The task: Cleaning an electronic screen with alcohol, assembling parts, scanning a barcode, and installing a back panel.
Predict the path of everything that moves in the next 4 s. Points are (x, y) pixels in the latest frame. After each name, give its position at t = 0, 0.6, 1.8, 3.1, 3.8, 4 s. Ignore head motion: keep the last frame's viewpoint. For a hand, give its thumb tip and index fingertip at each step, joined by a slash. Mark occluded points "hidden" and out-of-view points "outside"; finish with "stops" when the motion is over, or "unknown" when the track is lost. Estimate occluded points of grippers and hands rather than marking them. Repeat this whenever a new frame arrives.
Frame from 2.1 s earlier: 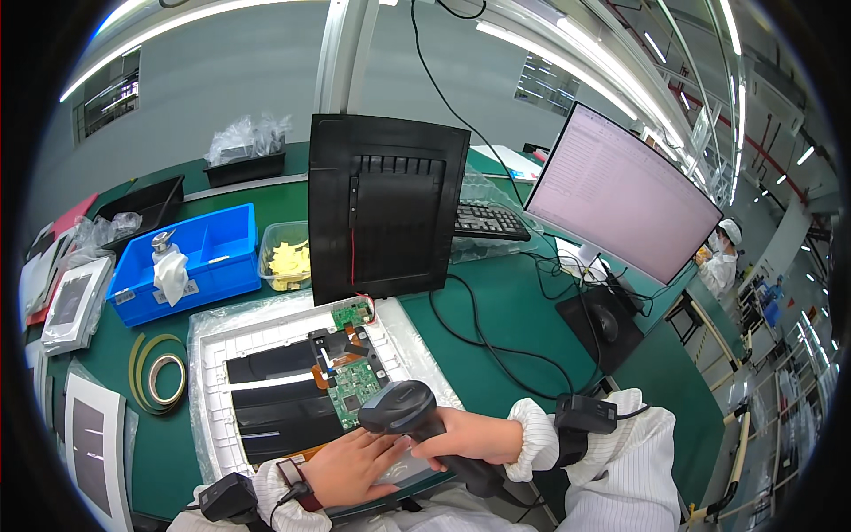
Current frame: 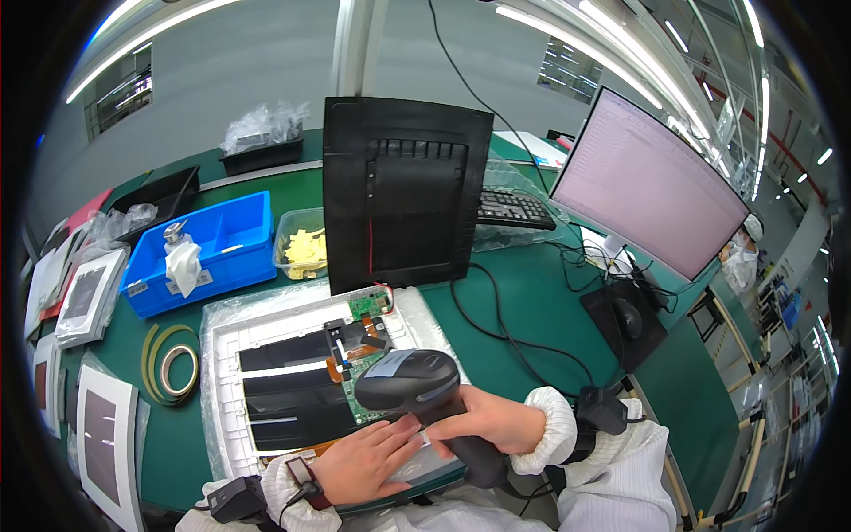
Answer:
black handheld barcode scanner: (436, 406) (406, 405) (360, 465) (480, 399) (533, 288) (530, 285)
left hand: (410, 484)/(419, 437) (420, 486)/(427, 433) (384, 470)/(400, 417) (420, 482)/(415, 431) stops
right hand: (432, 433)/(416, 427) (431, 437)/(416, 426) (360, 491)/(349, 469) (472, 427)/(451, 418) (520, 285)/(524, 286) (520, 283)/(525, 285)

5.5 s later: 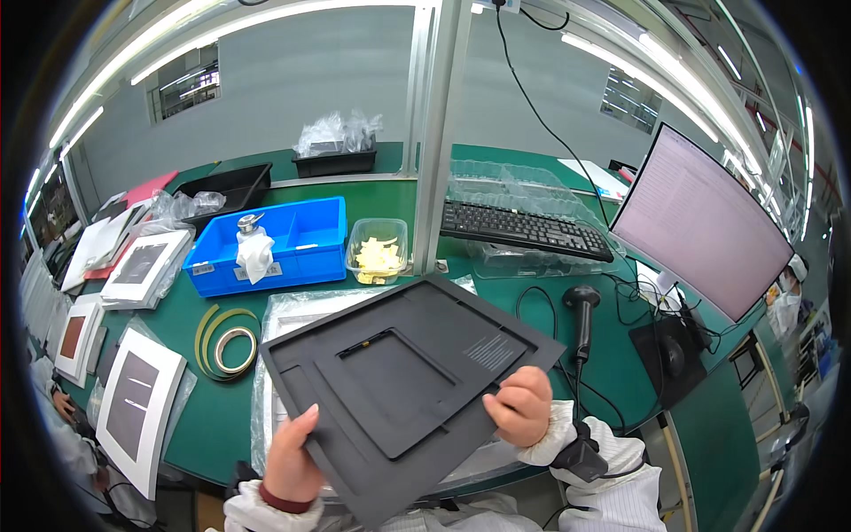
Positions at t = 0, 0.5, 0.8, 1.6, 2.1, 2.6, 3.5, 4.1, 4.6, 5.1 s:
black plastic back panel: (406, 386) (356, 390) (358, 392) (377, 383) (381, 378) (383, 377) (386, 378) (387, 382) (389, 372) (389, 372)
black computer mouse: (672, 354) (672, 354) (672, 354) (672, 354) (672, 354) (672, 354) (672, 354) (672, 354) (672, 354) (670, 320)
left hand: (305, 410)/(329, 390) (235, 380)/(257, 379) (240, 376)/(261, 377) (263, 370)/(274, 358) (268, 369)/(274, 350) (278, 366)/(272, 350) (350, 476)/(318, 391) (336, 380)/(318, 331) (330, 378)/(314, 332) (326, 378)/(313, 334)
right hand: (485, 410)/(483, 404) (464, 344)/(453, 324) (454, 348)/(445, 331) (457, 361)/(460, 349) (458, 363)/(459, 352) (462, 361)/(463, 347) (500, 437)/(477, 361) (440, 349)/(448, 319) (608, 321)/(612, 308) (657, 316)/(663, 313)

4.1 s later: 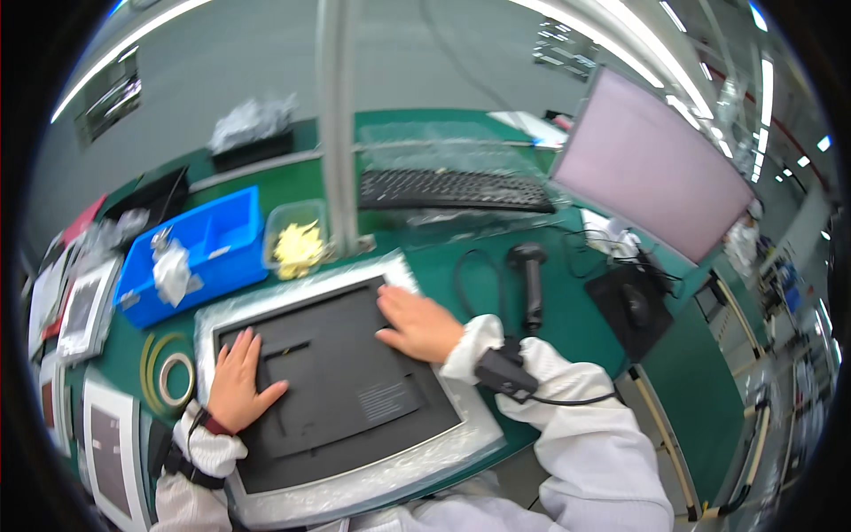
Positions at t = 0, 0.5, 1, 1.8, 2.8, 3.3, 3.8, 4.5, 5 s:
black computer mouse: (636, 305) (636, 305) (630, 272) (631, 300) (634, 300) (636, 303) stops
right hand: (382, 337)/(386, 302) (563, 281)/(565, 266) (616, 268)/(621, 264) (618, 309)/(630, 292) (623, 307)/(633, 293) (580, 226)/(573, 200) (548, 218)/(537, 196) (538, 208)/(530, 192) (537, 209)/(526, 192)

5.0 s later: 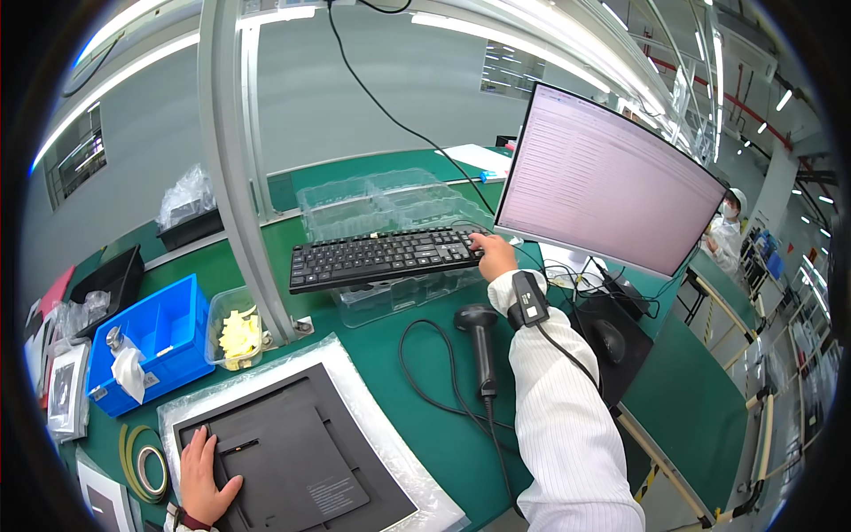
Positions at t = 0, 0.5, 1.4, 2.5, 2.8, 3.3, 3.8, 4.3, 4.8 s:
right hand: (483, 254)/(469, 237) (484, 252)/(471, 235) (590, 340)/(600, 321) (590, 341)/(598, 324) (590, 341)/(598, 324) (591, 341)/(599, 324) (602, 334)/(610, 321) (536, 470)/(531, 457) outside/(397, 514)

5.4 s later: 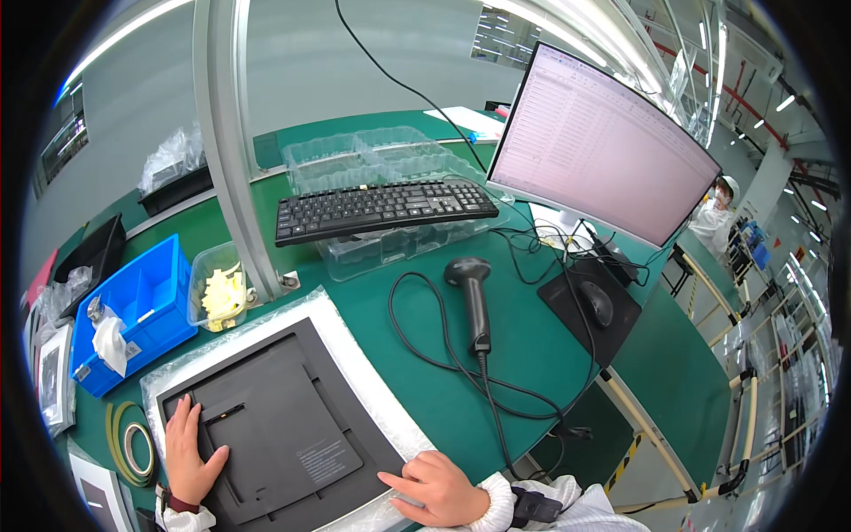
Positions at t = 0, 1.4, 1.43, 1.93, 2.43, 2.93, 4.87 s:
left hand: (217, 457)/(194, 409) (227, 454)/(199, 407) (227, 455)/(199, 407) (229, 453)/(202, 405) (220, 457)/(195, 409) (223, 456)/(196, 409) (237, 432)/(207, 393)
right hand: (395, 500)/(384, 475) (383, 520)/(364, 487) (384, 521)/(364, 488) (379, 519)/(359, 485) (357, 512)/(343, 477) (360, 514)/(342, 483) outside

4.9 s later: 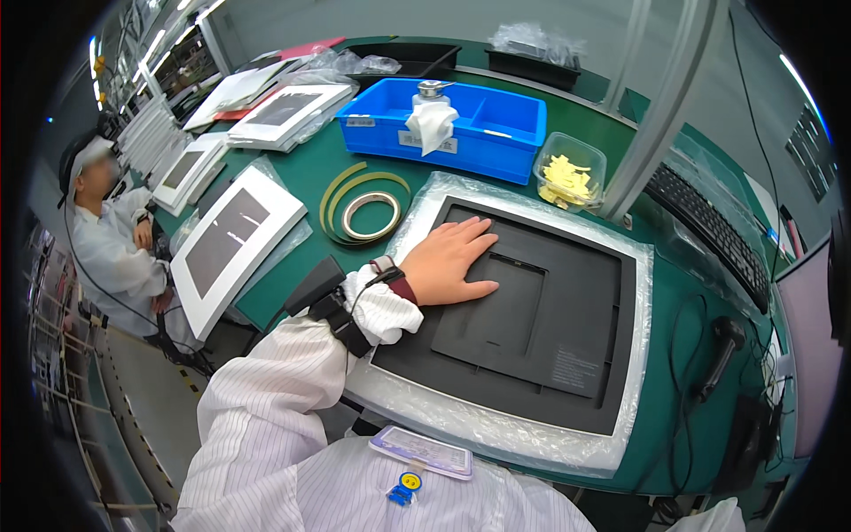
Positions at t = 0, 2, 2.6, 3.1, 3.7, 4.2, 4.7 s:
black plastic back panel: (519, 317) (519, 317) (519, 317) (519, 317) (515, 308) (549, 292) hidden
white-framed electronic screen: (516, 321) (516, 321) (516, 321) (516, 321) (514, 312) (536, 296) (742, 306)

